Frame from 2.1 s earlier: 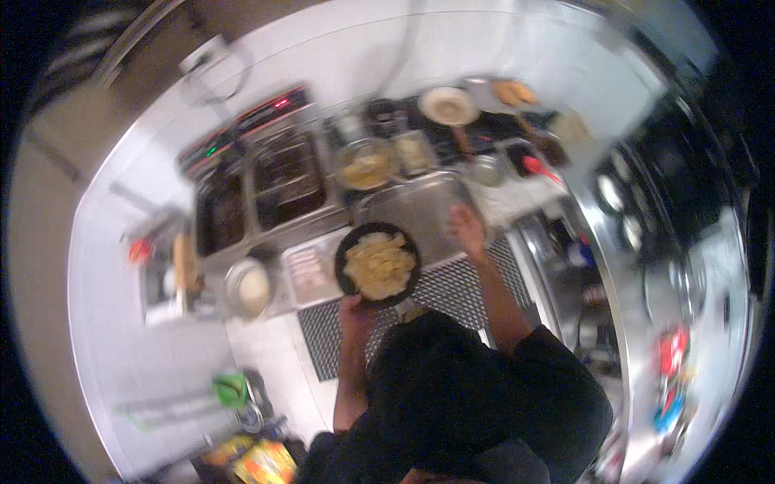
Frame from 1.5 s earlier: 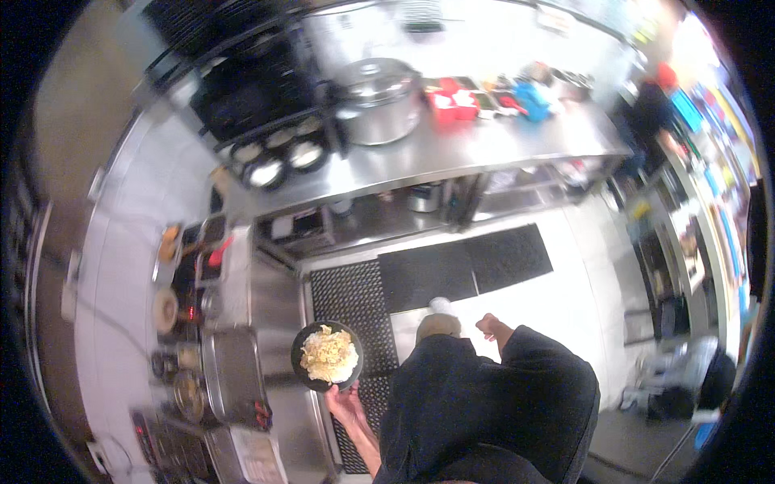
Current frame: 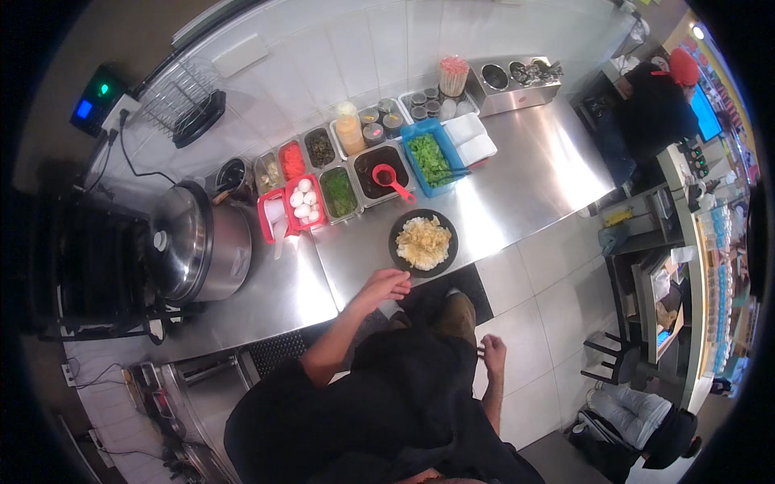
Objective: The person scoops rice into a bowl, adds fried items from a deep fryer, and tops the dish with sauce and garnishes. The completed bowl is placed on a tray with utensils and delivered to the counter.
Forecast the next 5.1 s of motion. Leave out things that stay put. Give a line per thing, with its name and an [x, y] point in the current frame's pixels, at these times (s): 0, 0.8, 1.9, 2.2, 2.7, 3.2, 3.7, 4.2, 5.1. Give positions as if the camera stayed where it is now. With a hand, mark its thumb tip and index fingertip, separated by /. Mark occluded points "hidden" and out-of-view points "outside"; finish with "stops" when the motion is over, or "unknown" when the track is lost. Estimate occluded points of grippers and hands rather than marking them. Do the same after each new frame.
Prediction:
squeeze bottle of white sauce: [346, 113] [340, 116] [440, 198] [529, 156] [455, 192] [478, 201] [496, 180] [491, 196] [468, 197]
left hand: [406, 274]/[407, 278] [355, 111]/[321, 108] [425, 224]/[416, 193] [409, 242]/[395, 207] [367, 272]/[355, 257] [372, 275]/[358, 263] [392, 254]/[393, 255] [401, 265]/[399, 261] [360, 298]/[328, 284]
right hand: [486, 337]/[484, 337] [526, 174]/[524, 169] [449, 187]/[433, 185] [517, 164]/[540, 131] [430, 208]/[458, 169] [447, 210]/[460, 191] [476, 205]/[501, 159] [472, 198]/[481, 189] [454, 201]/[461, 189]

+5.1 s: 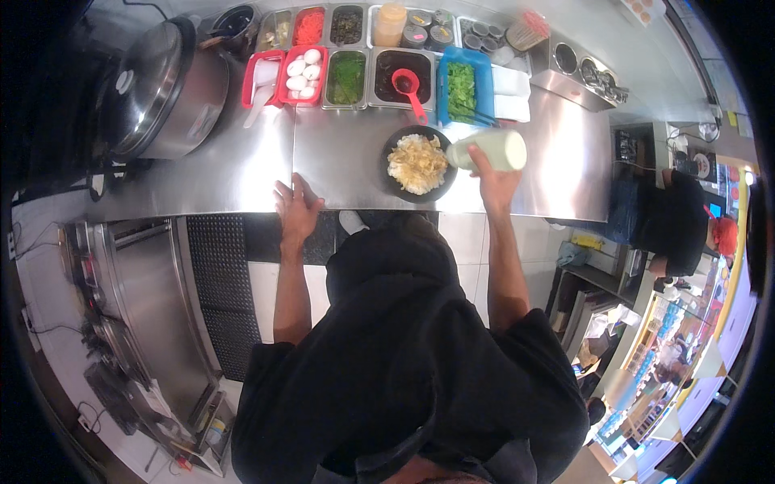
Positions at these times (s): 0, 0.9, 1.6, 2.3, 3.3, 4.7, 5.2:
squeeze bottle of white sauce: [488, 151] [484, 164] [457, 143] [445, 162] [486, 165] outside [399, 0]
right hand: [474, 147]/[485, 140] [469, 158]/[481, 150] [439, 141]/[454, 131] [427, 159]/[440, 148] [481, 158]/[485, 156] [483, 165]/[480, 165] [435, 188]/[428, 176]

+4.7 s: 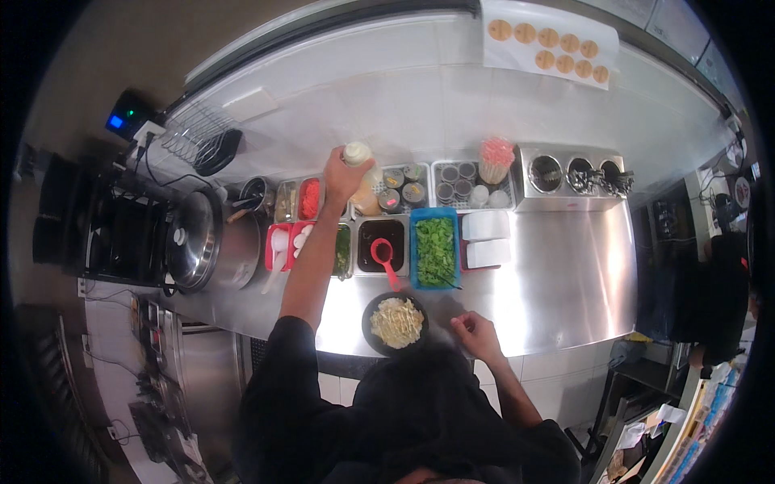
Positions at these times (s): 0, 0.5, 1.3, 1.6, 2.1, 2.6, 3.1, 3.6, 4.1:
black bowl of rice and fried pieces: [396, 323] [395, 324] [287, 305] [274, 302] [276, 292] [273, 275] [286, 222] [290, 213] [289, 213]
small metal tongs: hidden hidden hidden hidden hidden [349, 200] [307, 190] [287, 216] [284, 208]
pinch of dark seaweed flakes: hidden hidden hidden hidden hidden hidden [299, 185] [279, 212] [276, 220]
left hand: [372, 161]/[348, 149] [331, 185]/[302, 175] [270, 316]/[289, 306] [260, 320]/[279, 308] [262, 309]/[282, 300] [265, 291]/[284, 283] [279, 235]/[299, 228] [283, 224]/[307, 218] [280, 224]/[305, 217]
right hand: [453, 322]/[456, 319] [424, 337]/[422, 325] [336, 220]/[344, 220] [344, 205]/[356, 203] [347, 199]/[352, 200] [353, 209]/[356, 207] [313, 198]/[318, 193] [294, 228]/[296, 215] [294, 219]/[295, 207]

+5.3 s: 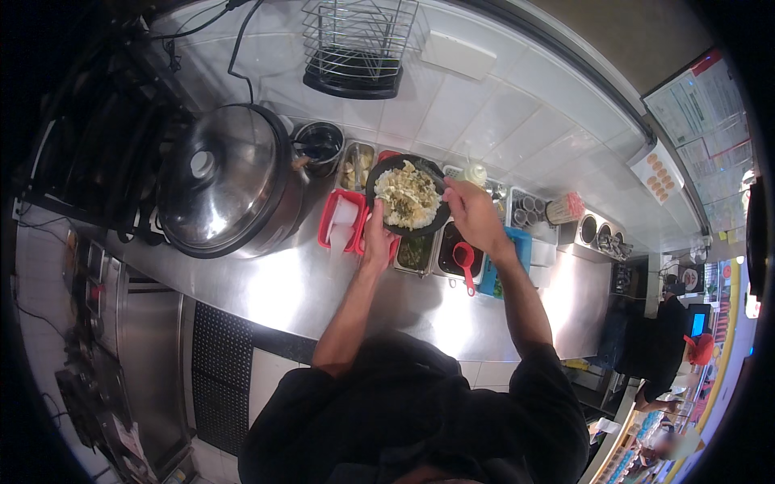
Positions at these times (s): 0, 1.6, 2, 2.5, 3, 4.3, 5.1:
black bowl of rice and fried pieces: [408, 196] [337, 288] [334, 287] [338, 287] [338, 282] [343, 286] [352, 277]
small metal tongs: [434, 177] [367, 163] hidden hidden hidden [371, 151] [341, 263]
pale butter slice: hidden hidden hidden hidden hidden [365, 155] [319, 250]
left hand: [373, 201]/[391, 197] [292, 313]/[312, 295] [293, 310]/[313, 292] [295, 312]/[313, 293] [296, 307]/[315, 290] [305, 311]/[324, 295] [318, 294]/[337, 276]
right hand: [452, 193]/[448, 181] [375, 165]/[379, 163] [387, 155]/[391, 150] [381, 153]/[385, 152] [375, 157]/[380, 156] [382, 152]/[382, 151] [356, 277]/[360, 260]

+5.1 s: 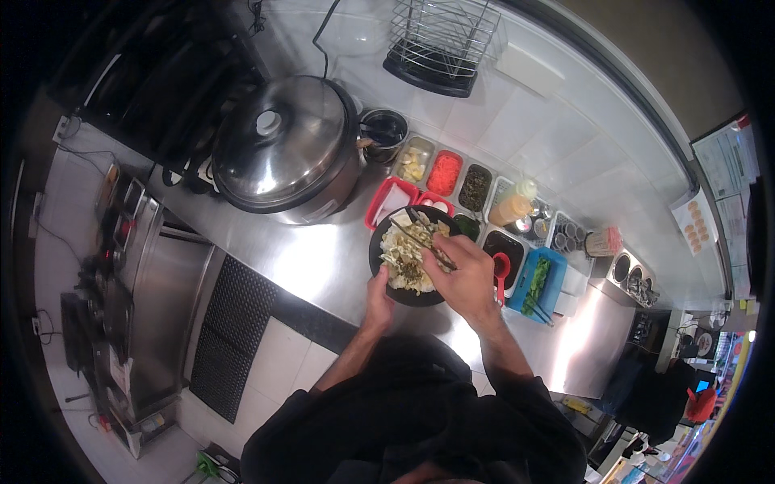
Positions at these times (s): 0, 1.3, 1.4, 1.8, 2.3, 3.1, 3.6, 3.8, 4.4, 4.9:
black bowl of rice and fried pieces: [414, 257] [404, 263] [401, 263] [419, 278] [523, 301] [495, 340] [475, 318] [488, 323] [537, 322] [546, 316]
pale butter slice: [401, 219] [412, 224] [415, 224] [433, 233] [538, 248] [506, 289] [489, 274] [503, 284] [542, 295] [551, 292]
maroon tray with green wavy pattern: hidden hidden hidden hidden hidden [490, 362] [497, 436] [523, 401] [520, 308] [515, 308]
left hand: [379, 266]/[398, 253] [355, 233]/[377, 236] [354, 226]/[375, 233] [385, 253]/[393, 239] [499, 287]/[496, 276] [466, 320]/[472, 286] [440, 287]/[455, 283] [455, 291]/[467, 290] [516, 311]/[507, 324] [488, 278]/[481, 273]
right hand: [431, 252]/[439, 236] [507, 368]/[498, 363] [493, 375]/[485, 369] [488, 326]/[489, 328] [485, 322]/[482, 316] [472, 384]/[481, 382] outside [510, 462]/[520, 452] [559, 337]/[561, 332] [560, 332]/[560, 330]

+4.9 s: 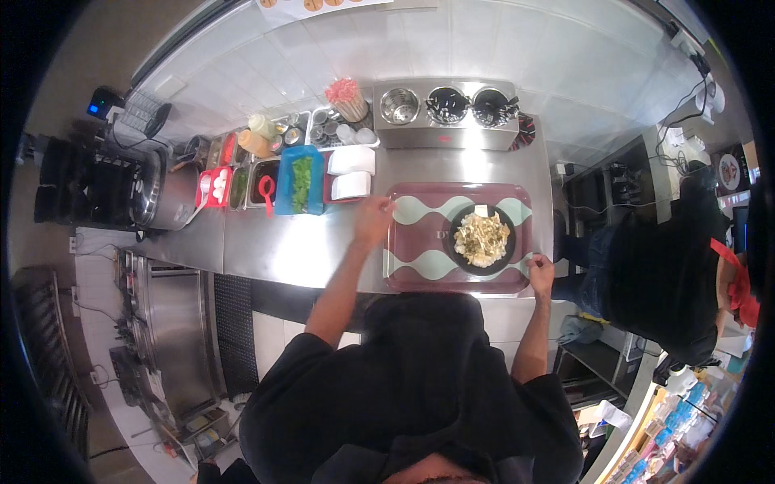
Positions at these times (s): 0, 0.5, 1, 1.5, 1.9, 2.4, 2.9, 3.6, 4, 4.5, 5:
white paper napkin: hidden [355, 182] [355, 183] [353, 184] [392, 185] [412, 202] stops
metal fork: hidden hidden hidden hidden hidden hidden hidden hidden [403, 163] [405, 216] [411, 219]
metal spoon: hidden hidden hidden hidden hidden hidden hidden [509, 101] [497, 150] [423, 212] [424, 218]
left hand: [396, 208]/[390, 205] [352, 195]/[353, 189] [349, 192]/[351, 188] [348, 191]/[350, 188] [391, 208]/[392, 199] [419, 218]/[418, 211] [425, 101]/[416, 115] [447, 75]/[436, 77] [368, 187]/[372, 200] [396, 244]/[403, 250] [403, 248]/[402, 252]
right hand: [529, 261]/[530, 259] [530, 261]/[531, 260] [529, 261]/[530, 260] [529, 261]/[530, 260] [531, 261]/[530, 261] [529, 263]/[530, 262] [533, 157]/[541, 154] [523, 90]/[525, 91] [520, 154]/[520, 152] [424, 247]/[422, 235] [434, 264]/[436, 258]

